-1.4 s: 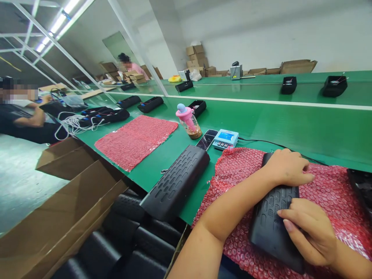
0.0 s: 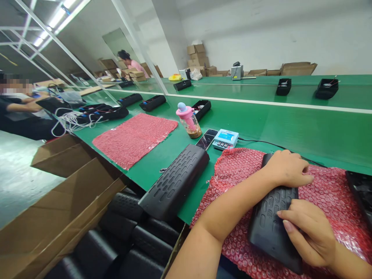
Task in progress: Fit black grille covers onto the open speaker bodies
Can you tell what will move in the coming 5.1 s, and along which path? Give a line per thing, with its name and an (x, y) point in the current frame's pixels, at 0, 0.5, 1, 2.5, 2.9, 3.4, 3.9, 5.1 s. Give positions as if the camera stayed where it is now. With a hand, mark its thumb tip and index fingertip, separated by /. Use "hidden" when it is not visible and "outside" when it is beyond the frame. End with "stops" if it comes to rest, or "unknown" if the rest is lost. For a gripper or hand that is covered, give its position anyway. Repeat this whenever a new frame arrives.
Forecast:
black speaker with patterned grille: (276, 211) (276, 211) (276, 211) (276, 211) (276, 211) (276, 211) (276, 210) (252, 205)
right hand: (289, 219)/(279, 219) (289, 220)/(280, 220) (290, 219)/(280, 219) (290, 220)/(279, 220) (290, 221)/(279, 221) (289, 222)/(280, 221) (287, 221)/(278, 220) (271, 214)/(273, 221)

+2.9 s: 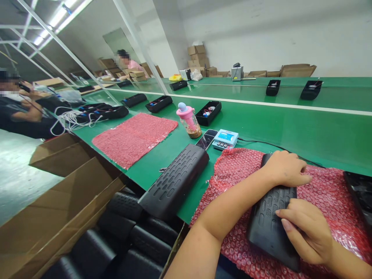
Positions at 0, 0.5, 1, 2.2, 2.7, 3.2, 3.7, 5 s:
black speaker with patterned grille: (274, 211) (275, 211) (274, 210) (251, 205) (252, 200) (265, 184) stops
black speaker with patterned grille: (174, 181) (174, 181) (174, 181) hidden (191, 181) hidden (312, 94) hidden
right hand: (288, 219)/(277, 220) (287, 220)/(278, 220) (286, 220)/(276, 219) (270, 213)/(271, 219) (276, 214)/(277, 218) (338, 132)/(312, 85) (287, 115)/(294, 96) (314, 122)/(323, 99)

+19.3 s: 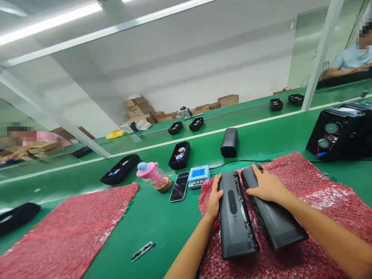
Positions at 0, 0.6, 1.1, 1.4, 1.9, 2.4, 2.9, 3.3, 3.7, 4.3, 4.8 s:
black speaker with patterned grille: (273, 207) (269, 208) (266, 204) (265, 204) stops
left hand: (222, 190)/(221, 175) (221, 190)/(215, 180) (228, 196)/(216, 182) stops
right hand: (249, 189)/(255, 164) (261, 185)/(258, 166) (257, 185)/(259, 169) (256, 185)/(259, 169) (253, 184)/(257, 167) (254, 185)/(258, 167) (260, 195)/(258, 168) (258, 195)/(259, 168) (262, 202)/(254, 174) stops

